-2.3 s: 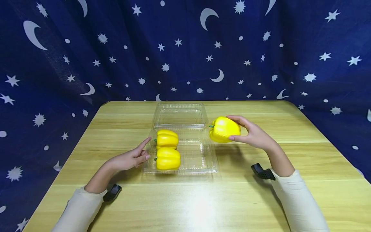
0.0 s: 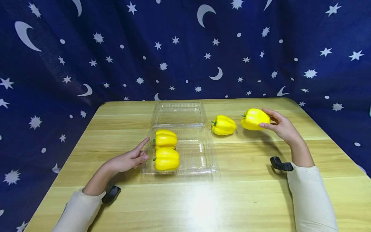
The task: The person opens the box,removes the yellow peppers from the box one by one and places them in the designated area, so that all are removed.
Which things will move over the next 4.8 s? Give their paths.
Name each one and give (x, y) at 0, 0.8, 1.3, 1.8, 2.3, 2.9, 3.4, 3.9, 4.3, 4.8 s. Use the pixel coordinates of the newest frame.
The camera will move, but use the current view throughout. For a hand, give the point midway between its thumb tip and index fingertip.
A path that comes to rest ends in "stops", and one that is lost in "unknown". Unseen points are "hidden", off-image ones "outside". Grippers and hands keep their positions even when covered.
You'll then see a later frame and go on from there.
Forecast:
yellow bell pepper: (256, 119) (253, 122) (251, 124) (251, 126) stops
right hand: (268, 116) (265, 118) (263, 120) (263, 122) (263, 121) (262, 122) (262, 123) (264, 123) (265, 123) (263, 121)

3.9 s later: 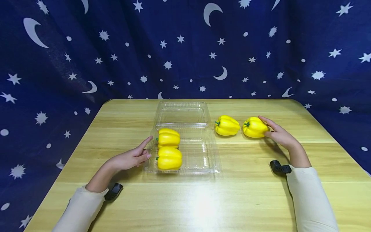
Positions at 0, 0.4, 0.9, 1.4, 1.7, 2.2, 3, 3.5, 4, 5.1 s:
right hand: (268, 125) (270, 124) (268, 122) (254, 118) (234, 119) (206, 133) (174, 160) (173, 155) stops

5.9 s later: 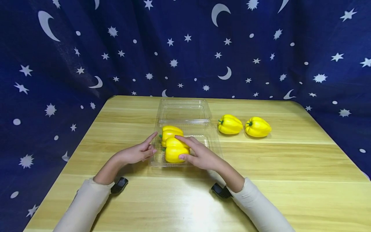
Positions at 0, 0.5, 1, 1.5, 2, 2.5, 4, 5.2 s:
yellow bell pepper: (177, 150) (183, 147) (199, 142) (210, 137) (225, 139) (234, 140) (234, 145) (236, 144)
right hand: (181, 148) (187, 144) (204, 139) (217, 135) (233, 137) (243, 138) (242, 142) (245, 139)

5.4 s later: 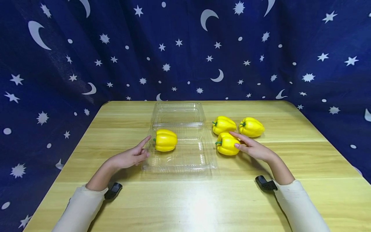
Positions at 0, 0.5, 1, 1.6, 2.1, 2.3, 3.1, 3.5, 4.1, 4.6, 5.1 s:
yellow bell pepper: (166, 140) (166, 140) (166, 140) (166, 140) (166, 140) (166, 140) (166, 140) (164, 141) (165, 142) (171, 137) (183, 132)

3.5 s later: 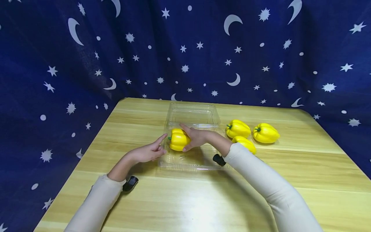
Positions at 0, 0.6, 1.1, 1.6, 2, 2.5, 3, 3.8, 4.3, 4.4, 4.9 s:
yellow bell pepper: (180, 140) (180, 141) (187, 137) (200, 132) (207, 132) (218, 128) (234, 130) (266, 136) (274, 145) (274, 147) (272, 151)
right hand: (184, 137) (186, 139) (192, 136) (206, 131) (214, 130) (224, 127) (241, 128) (274, 135) (283, 145) (284, 146) (281, 150)

